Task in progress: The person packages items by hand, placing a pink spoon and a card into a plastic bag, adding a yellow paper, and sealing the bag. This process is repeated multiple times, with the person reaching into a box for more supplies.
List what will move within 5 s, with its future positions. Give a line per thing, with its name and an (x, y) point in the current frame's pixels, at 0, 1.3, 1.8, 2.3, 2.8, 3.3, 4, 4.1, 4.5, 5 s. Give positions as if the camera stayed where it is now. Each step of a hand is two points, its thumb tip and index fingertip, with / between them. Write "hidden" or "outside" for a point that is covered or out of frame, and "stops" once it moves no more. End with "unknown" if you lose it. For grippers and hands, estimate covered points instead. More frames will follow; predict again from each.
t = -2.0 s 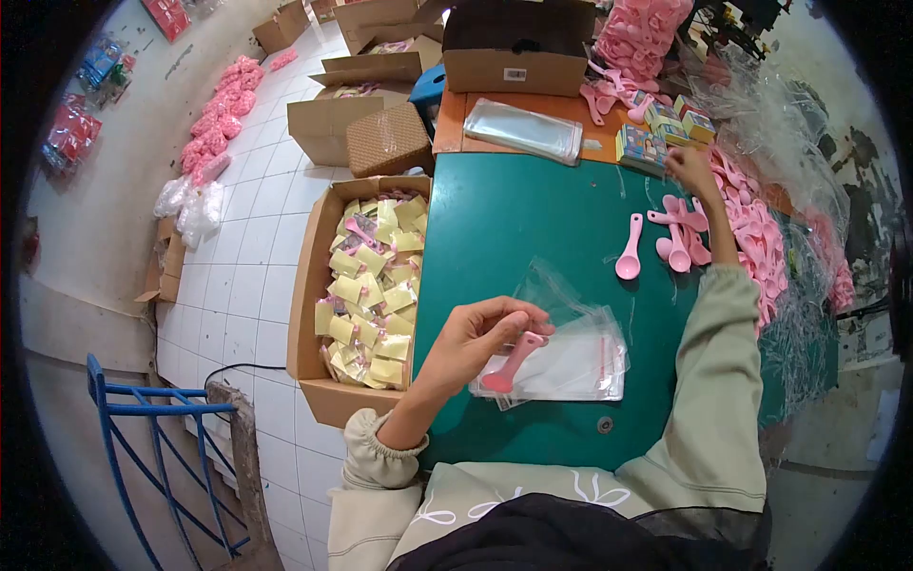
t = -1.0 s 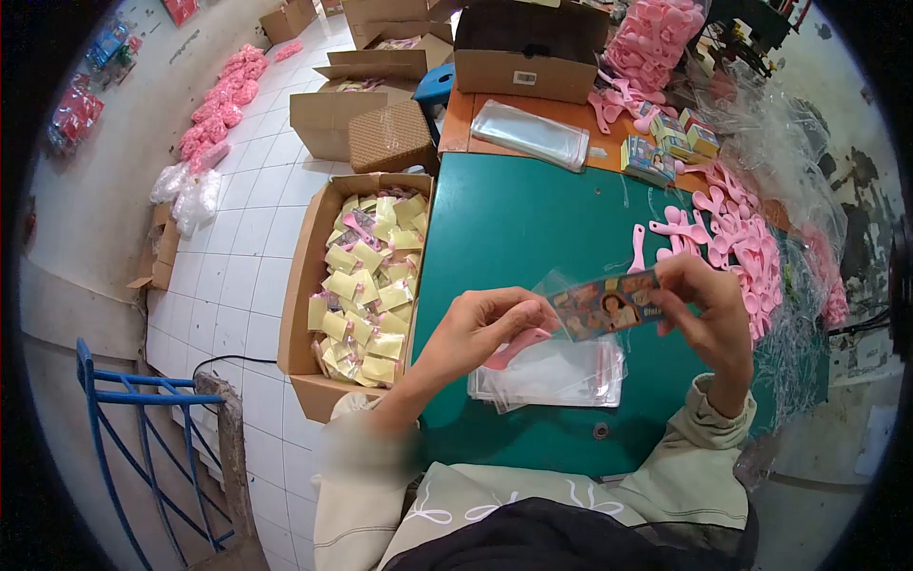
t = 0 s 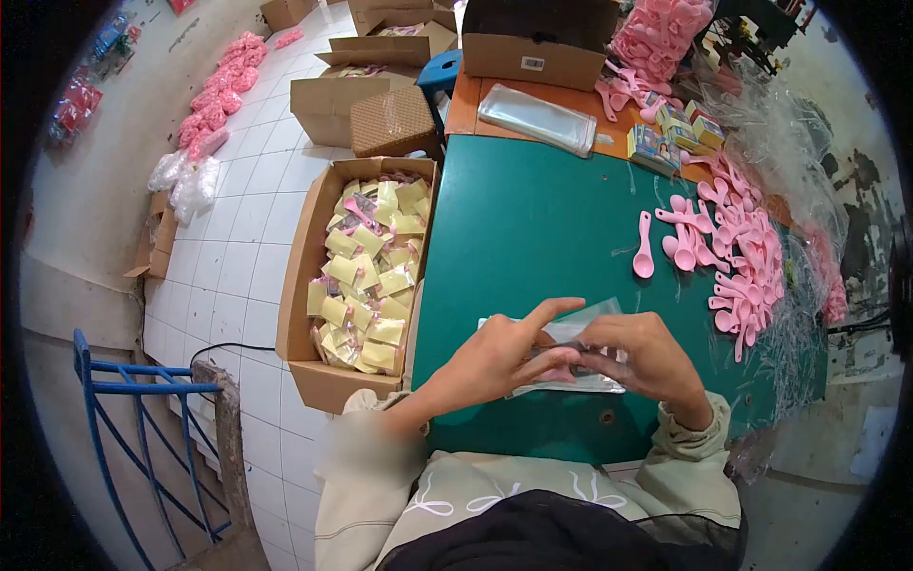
clear plastic bag: (564, 350) (527, 333) (526, 335) (524, 343) (529, 356) (531, 351) (526, 353) (493, 339) (451, 310) (404, 276)
pink plastic spoon: (553, 374) (540, 355) (543, 359) (542, 359) (547, 369) (553, 386) (543, 394) (506, 386) (454, 334) (397, 274)
yellow-backed picture card: (578, 351) (529, 310) (526, 316) (522, 317) (525, 329) (531, 344) (524, 348) (493, 332) (453, 306) (407, 276)
pink plastic spoon: (643, 247) (643, 247) (643, 247) (643, 247) (643, 247) (643, 247) (643, 247) (643, 247) (644, 249) (655, 292)
left hand: (569, 363)/(577, 305) (494, 389)/(494, 344) (509, 384)/(503, 334) (511, 389)/(530, 364) (498, 399)/(518, 386) (515, 403)/(508, 393) (508, 397)/(505, 354) (473, 387)/(471, 339) (454, 342)/(441, 289) (581, 322)/(576, 304)
right hand: (575, 366)/(583, 345) (525, 404)/(527, 387) (518, 412)/(520, 404) (720, 306)/(722, 304) (553, 390)/(554, 371) (562, 389)/(565, 384) (563, 387)/(558, 360) (593, 369)/(590, 344) (646, 226)/(650, 211) (677, 261)/(672, 238)

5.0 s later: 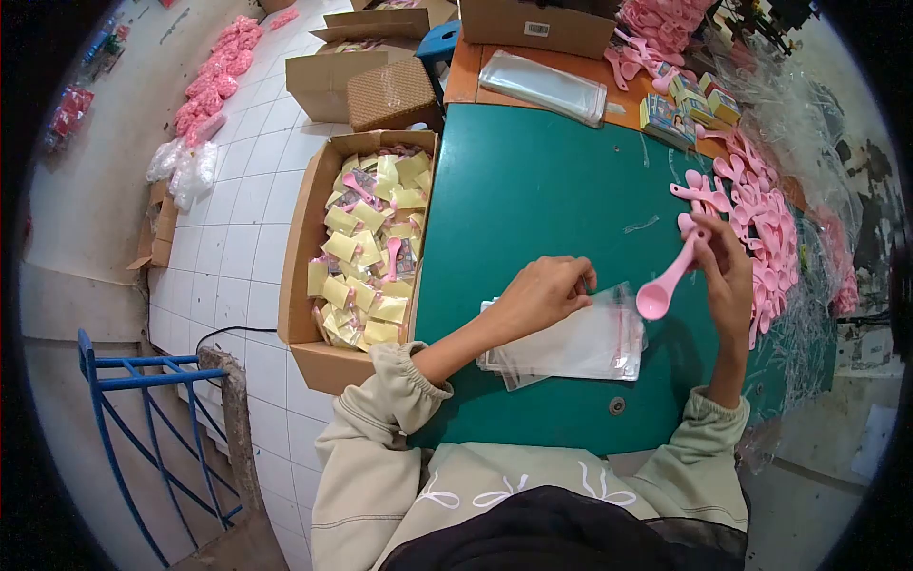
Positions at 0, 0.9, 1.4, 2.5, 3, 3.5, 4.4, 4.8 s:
clear plastic bag: (568, 333) (572, 313) (568, 321) (572, 312) (570, 287) (563, 273) (585, 337) (586, 342)
pink plastic spoon: (673, 276) (666, 289) (653, 288) (569, 319) (545, 311) (534, 302) (570, 357) (579, 363)
yellow-backed picture card: hidden hidden hidden hidden hidden (664, 220) (603, 333) (594, 338)
left hand: (592, 305)/(587, 284) (579, 298)/(572, 281) (580, 306)/(583, 277) (576, 278)/(588, 285) (550, 261)/(565, 282) (546, 261)/(565, 268) (594, 330)/(602, 303) (556, 367)/(565, 291)
right hand: (697, 242)/(692, 217) (701, 282)/(712, 262) (693, 283)/(713, 259) (632, 352)/(627, 289) (685, 128)/(695, 133) (703, 205)/(702, 191) (638, 340)/(644, 313) (632, 337)/(642, 328)

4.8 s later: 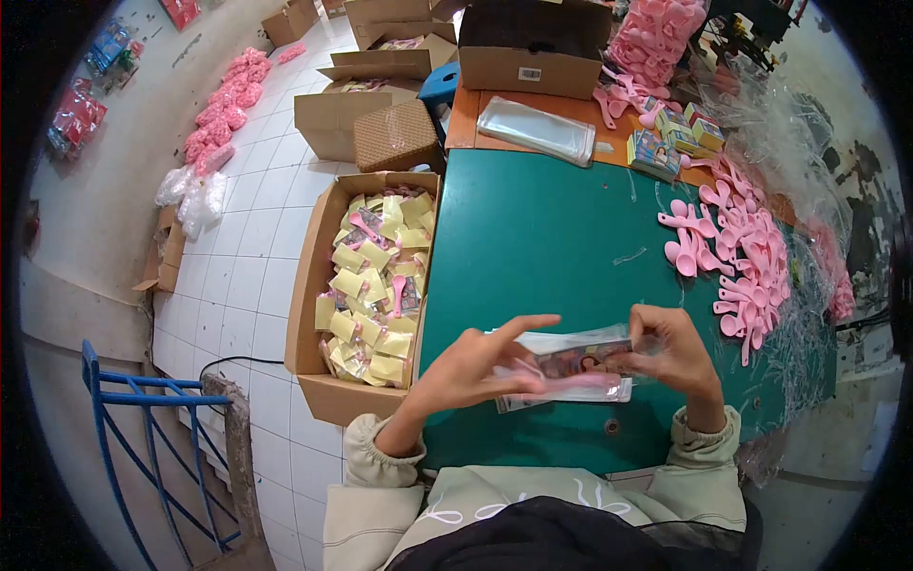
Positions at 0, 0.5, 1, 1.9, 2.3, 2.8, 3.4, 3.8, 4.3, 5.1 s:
clear plastic bag: (573, 363) (577, 374) (579, 364) (535, 355) (534, 352) (533, 351) (528, 367) (533, 373) (535, 367) (527, 362)
pink plastic spoon: (568, 381) (568, 392) (567, 366) (555, 368) (557, 367) (554, 376) (543, 379) (549, 381) (554, 392) (549, 396)
yellow-backed picture card: (582, 360) (570, 371) (569, 357) (534, 329) (532, 329) (527, 337) (520, 338) (524, 348) (530, 355) (524, 360)
left hand: (546, 386)/(554, 318) (519, 394)/(519, 309) (517, 363)/(492, 293) (527, 428)/(509, 364) (515, 422)/(500, 373) (520, 408)/(509, 356) (506, 405)/(519, 390) (510, 408)/(524, 398) (515, 418)/(511, 406) (511, 413)/(504, 397)
right hand: (617, 358)/(627, 349) (602, 376)/(607, 367) (598, 370)/(603, 353) (568, 418)/(572, 408) (539, 432)/(542, 422) (532, 437)/(534, 426) (797, 266)/(798, 266) (562, 401)/(570, 373) (568, 412)/(572, 398) (562, 387)/(563, 375)

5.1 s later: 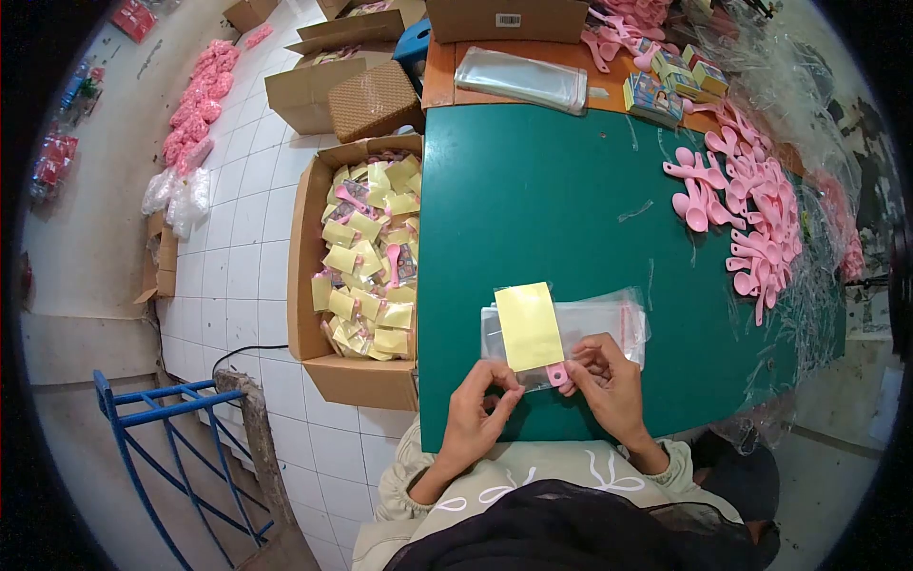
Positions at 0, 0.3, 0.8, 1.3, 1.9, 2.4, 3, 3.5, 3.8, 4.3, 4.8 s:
clear plastic bag: (531, 337) (502, 339) (359, 273) (359, 273) (359, 273) (359, 273) (359, 273) hidden hidden hidden hidden
pink plastic spoon: (556, 374) (526, 385) hidden hidden hidden hidden hidden hidden hidden hidden hidden
yellow-backed picture card: (529, 325) (498, 325) (364, 262) stops
clear plastic bag: hidden hidden (568, 349) (571, 343) (577, 348) (576, 346) (583, 328) (550, 261) (468, 256) (519, 287) (537, 343)
pink plastic spoon: hidden hidden hidden (677, 147) (692, 148) (670, 278) (627, 298) (522, 275) (455, 265) (500, 316) (509, 337)
yellow-backed picture card: hidden hidden hidden hidden hidden hidden hidden hidden hidden (622, 234) (600, 326)
left hand: (517, 393)/(509, 377) (484, 398)/(480, 354) (468, 317)/(451, 273) (602, 307)/(600, 290) (598, 309)/(590, 302) (594, 310)/(592, 293) (590, 288)/(598, 285) (496, 236)/(534, 247) (413, 248)/(462, 240) (506, 258)/(537, 258) (518, 307)/(539, 308)
right hand: (570, 364)/(570, 350) (620, 328)/(612, 310) (692, 171)/(690, 159) (703, 177)/(699, 159) (694, 142)/(696, 126) (712, 262)/(721, 252) (668, 272)/(682, 256) (673, 79)/(676, 86) (673, 97)/(681, 104) (672, 227)/(675, 201) (644, 310)/(644, 294)

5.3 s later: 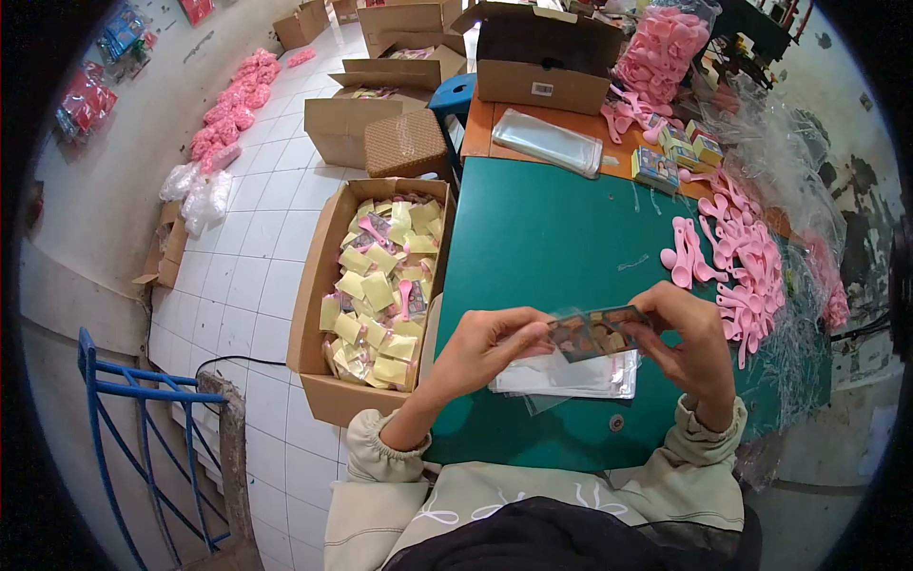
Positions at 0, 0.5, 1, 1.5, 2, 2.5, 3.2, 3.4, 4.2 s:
clear plastic bag: (556, 347) (554, 363) (556, 373) (539, 342) (538, 344) (537, 346) (537, 360) stops
pink plastic spoon: (534, 345) (547, 372) (538, 382) (555, 358) (556, 360) (556, 365) (554, 374) (552, 381) (555, 398)
yellow-backed picture card: (599, 333) (560, 356) (557, 367) (539, 319) (538, 322) (536, 326) (536, 333) (536, 339) (537, 355)
left hand: (541, 328)/(552, 328) (559, 360)/(556, 300) (501, 381)/(505, 316) (520, 384)/(515, 345) (515, 409)/(512, 355) (521, 380)/(510, 338) (520, 393)/(536, 383) (512, 401)/(530, 385) (517, 402)/(512, 387)
right hand: (629, 328)/(633, 314) (573, 367)/(574, 353) (585, 376)/(594, 378) (566, 403)/(561, 369) (532, 420)/(536, 405) (554, 433)/(554, 419) (599, 394)/(607, 351) (554, 398)/(557, 380) (564, 390)/(568, 387)

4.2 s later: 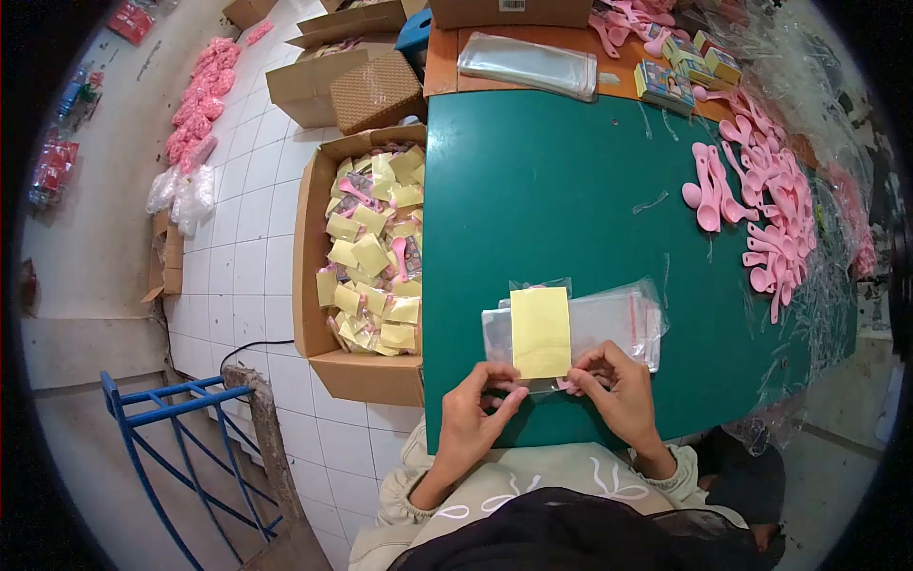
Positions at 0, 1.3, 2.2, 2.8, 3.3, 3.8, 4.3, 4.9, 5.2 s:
clear plastic bag: hidden (588, 340) (587, 312) (601, 311) (596, 295) (587, 333) (569, 300) (555, 311) (569, 318)
pink plastic spoon: hidden (711, 246) (683, 269) (641, 299) (569, 322) (559, 353) (540, 339) (535, 345) (552, 338)
yellow-backed picture card: hidden hidden hidden hidden hidden hidden (686, 177) (670, 261) (636, 308)
left hand: (520, 391)/(513, 374) (600, 321)/(600, 297) (603, 292)/(593, 256) (601, 293)/(607, 294) (572, 268)/(599, 285) (570, 306)/(598, 324) (552, 275)/(580, 282) (543, 291)/(570, 291) (572, 297)/(580, 289)
right hand: (575, 373)/(579, 369) (731, 221)/(729, 199) (731, 259)/(741, 243) (682, 276)/(702, 263) (673, 101)/(671, 106) (684, 85)/(694, 85) (729, 170)/(724, 148) (711, 260)/(713, 250) (677, 299)/(678, 288)

